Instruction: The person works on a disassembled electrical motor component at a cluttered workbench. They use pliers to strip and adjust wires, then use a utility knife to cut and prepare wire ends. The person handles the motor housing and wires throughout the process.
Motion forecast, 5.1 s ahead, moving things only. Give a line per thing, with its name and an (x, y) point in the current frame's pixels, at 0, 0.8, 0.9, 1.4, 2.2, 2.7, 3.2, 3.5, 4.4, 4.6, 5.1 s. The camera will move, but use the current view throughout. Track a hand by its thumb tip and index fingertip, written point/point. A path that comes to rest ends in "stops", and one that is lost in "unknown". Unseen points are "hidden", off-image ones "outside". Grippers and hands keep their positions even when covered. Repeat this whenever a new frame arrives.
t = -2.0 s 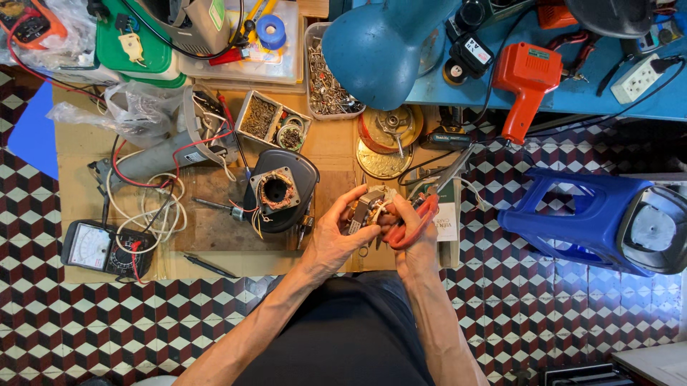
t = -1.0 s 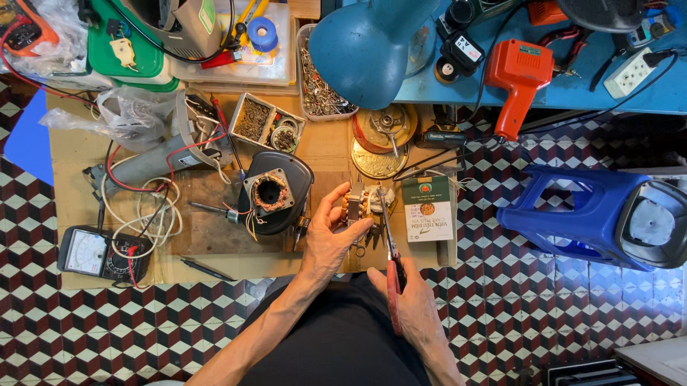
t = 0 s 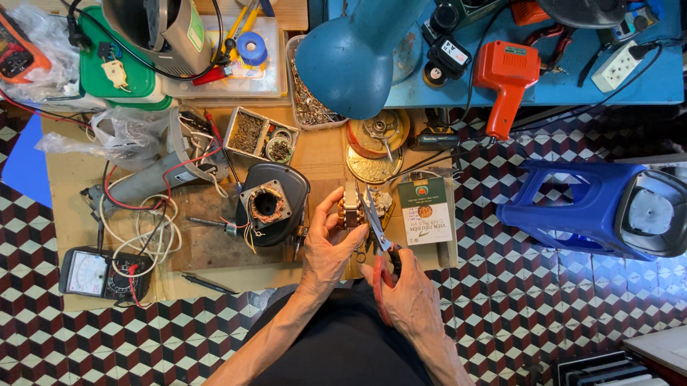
red-handled scissors: (383, 249) (383, 240) (384, 240) (394, 242) (422, 242) (388, 238) (383, 233) (383, 235) (389, 245) (390, 250) (435, 234)
left hand: (364, 229)/(341, 190) (344, 209)/(344, 184) (347, 212)/(345, 183) (358, 219)/(343, 177) (348, 196)/(371, 195) (346, 201)/(363, 195) (349, 205)/(367, 198) (355, 206)/(370, 196) (352, 207)/(369, 197) (349, 210)/(365, 198) (334, 204)/(354, 200)
right hand: (363, 270)/(392, 257) (368, 264)/(400, 243) (370, 261)/(401, 243) (388, 258)/(406, 248) (407, 260)/(431, 245) (369, 262)/(403, 237) (359, 259)/(399, 241) (361, 254)/(397, 245) (372, 265)/(395, 263) (374, 264)/(390, 274) (420, 238)/(432, 255)

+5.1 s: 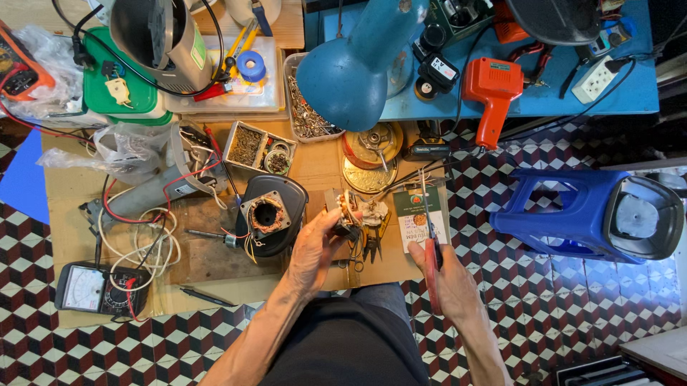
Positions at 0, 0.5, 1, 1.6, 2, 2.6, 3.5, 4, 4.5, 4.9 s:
motor stator with copper coils and yellow insulation: (342, 211) (335, 208) (355, 229) (340, 229) (344, 220) (344, 218) (336, 212) (337, 203) (322, 200) (329, 210)
red-handled scissors: (432, 241) (413, 250) (407, 216) (395, 215) (413, 218) (410, 213) (409, 207) (412, 212) (395, 283) (369, 278)
white sheathed cable: hidden (402, 183) (382, 205) (368, 229) (378, 227) (379, 219) (374, 212) (382, 217) (406, 210) (406, 210)
left hand: (332, 213)/(352, 209) (346, 219)/(352, 206) (352, 235)/(363, 234) (358, 253)/(349, 229) (357, 241)/(351, 224) (346, 225)/(355, 221) (346, 228)/(347, 210) (352, 235)/(344, 212) (337, 226)/(319, 214) (335, 233)/(323, 220)
right hand: (417, 245)/(429, 262) (395, 259)/(403, 263) (380, 235)/(378, 208) (373, 229)/(383, 215) (385, 233)/(397, 219) (385, 226)/(399, 213) (379, 223)/(394, 209) (379, 226)/(393, 209) (377, 302)/(386, 301) (355, 291)/(358, 295)

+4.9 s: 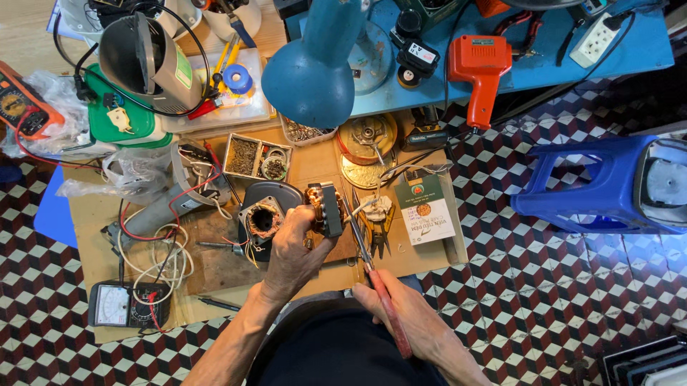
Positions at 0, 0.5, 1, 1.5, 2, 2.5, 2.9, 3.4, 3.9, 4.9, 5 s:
motor stator with copper coils and yellow insulation: (325, 209) (323, 212) (324, 214) (320, 213) (327, 214) (329, 215) (324, 202) (326, 211) (329, 217) (516, 200) (540, 186)
red-handled scissors: (372, 273) (363, 267) (360, 267) (358, 266) (365, 271) (369, 269) (379, 274) (392, 264) (370, 235) (384, 226) (384, 226)
left hand: (334, 232)/(320, 220) (333, 233)/(320, 217) (331, 236)/(318, 223) (329, 231)/(314, 222) (335, 235)/(325, 219) (334, 237)/(327, 220) (342, 228)/(329, 214) (322, 225)/(325, 206) (319, 221)/(324, 213) (468, 151)/(509, 179) (464, 149)/(518, 168)
right hand: (357, 287)/(365, 292) (348, 276)/(350, 294) (344, 270)/(349, 288) (341, 282)/(351, 293) (350, 288)/(361, 302) (352, 283)/(364, 301) (363, 289)/(373, 298) (386, 272)/(410, 269) (369, 244)/(381, 199) (497, 242)/(506, 165) (521, 231)/(525, 151)

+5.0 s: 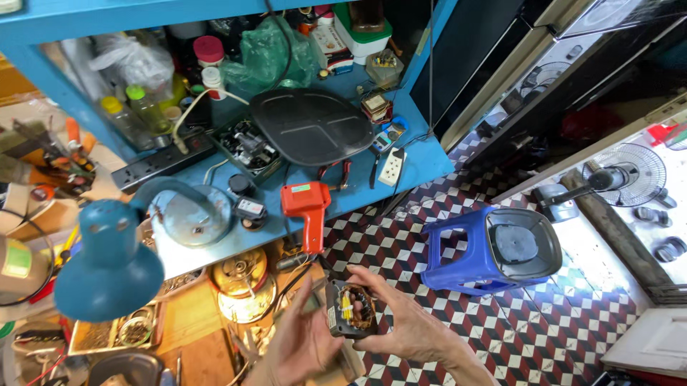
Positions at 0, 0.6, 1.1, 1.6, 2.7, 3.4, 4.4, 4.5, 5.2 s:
motor stator with copper coils and yellow insulation: (351, 309) (426, 159) stops
white sheathed cable: (234, 342) (234, 342) (234, 342) outside outside outside outside outside outside
left hand: (304, 277)/(353, 284) (240, 349)/(259, 343) outside outside outside outside outside outside outside
right hand: (361, 348)/(355, 267) (411, 175)/(443, 143) (404, 230)/(399, 242) (240, 383)/(235, 374) outside outside (51, 381)/(57, 377) (50, 376)/(58, 379) (47, 380)/(67, 375)

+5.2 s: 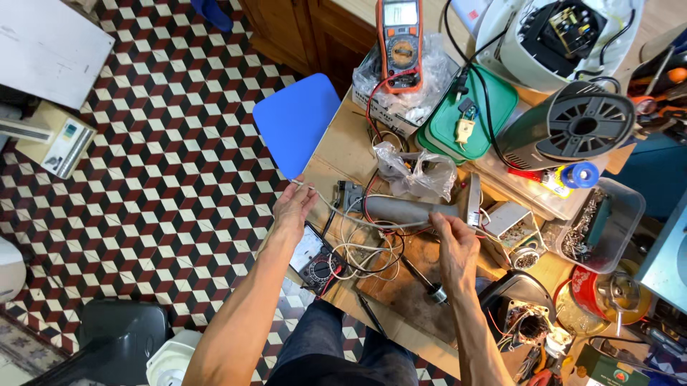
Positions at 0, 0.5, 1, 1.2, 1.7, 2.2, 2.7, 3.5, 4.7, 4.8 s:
red-handled scissors: (542, 370) (542, 370) (542, 370) (542, 370) (542, 370) (510, 353) (497, 355) outside stops
white sheathed cable: (381, 225) (443, 349) outside outside (513, 350) (502, 334) (461, 311) (492, 327) outside outside
crumpled white tissue: (558, 341) (558, 341) (558, 341) (558, 341) (558, 341) (558, 341) (518, 323) (541, 344) stops
yellow-handled pliers: hidden hidden hidden hidden (538, 365) hidden hidden outside hidden hidden
left hand: (308, 178)/(307, 169) (465, 292)/(476, 283) outside outside (518, 360)/(512, 358) (503, 345)/(505, 336) (463, 310)/(465, 299) (499, 325)/(500, 314) outside outside
right hand: (437, 216)/(432, 217) outside/(462, 383) outside outside (591, 368)/(572, 359) (523, 341)/(516, 334) (507, 339)/(506, 336) (608, 368)/(585, 364) outside/(577, 378) outside/(571, 378)

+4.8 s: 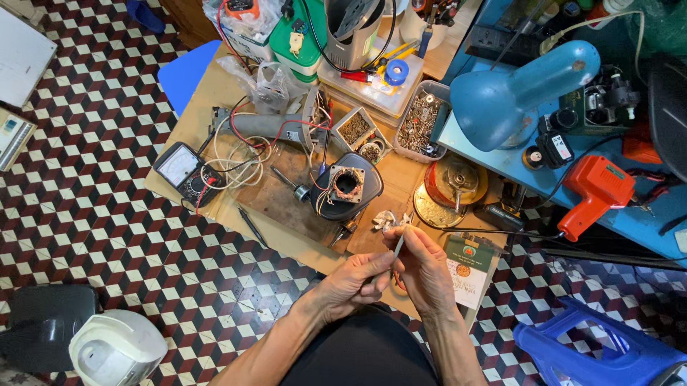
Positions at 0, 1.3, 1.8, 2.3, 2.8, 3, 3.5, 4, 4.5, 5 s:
red-handled scissors: (397, 279) (404, 249) (439, 244) (393, 197) stops
white sheathed cable: (396, 249) (234, 325) (255, 309) (267, 290) (284, 290) (293, 268) (293, 248) (203, 233) hidden hidden
left hand: (384, 253)/(396, 269) (215, 272)/(226, 269) (245, 254)/(256, 246) (266, 264)/(277, 260) (290, 253)/(303, 241) (284, 227)/(294, 213) (274, 191)/(285, 187) (270, 177)/(284, 183) (269, 185)/(279, 187) unknown
right hand: (413, 234)/(396, 232) (389, 273)/(408, 256) (435, 264)/(429, 273) (393, 234)/(399, 224) (355, 265)/(352, 263) (302, 268)/(294, 270) (294, 254)/(297, 250) (344, 201)/(344, 197) (381, 118)/(391, 104) (383, 99)/(390, 75)

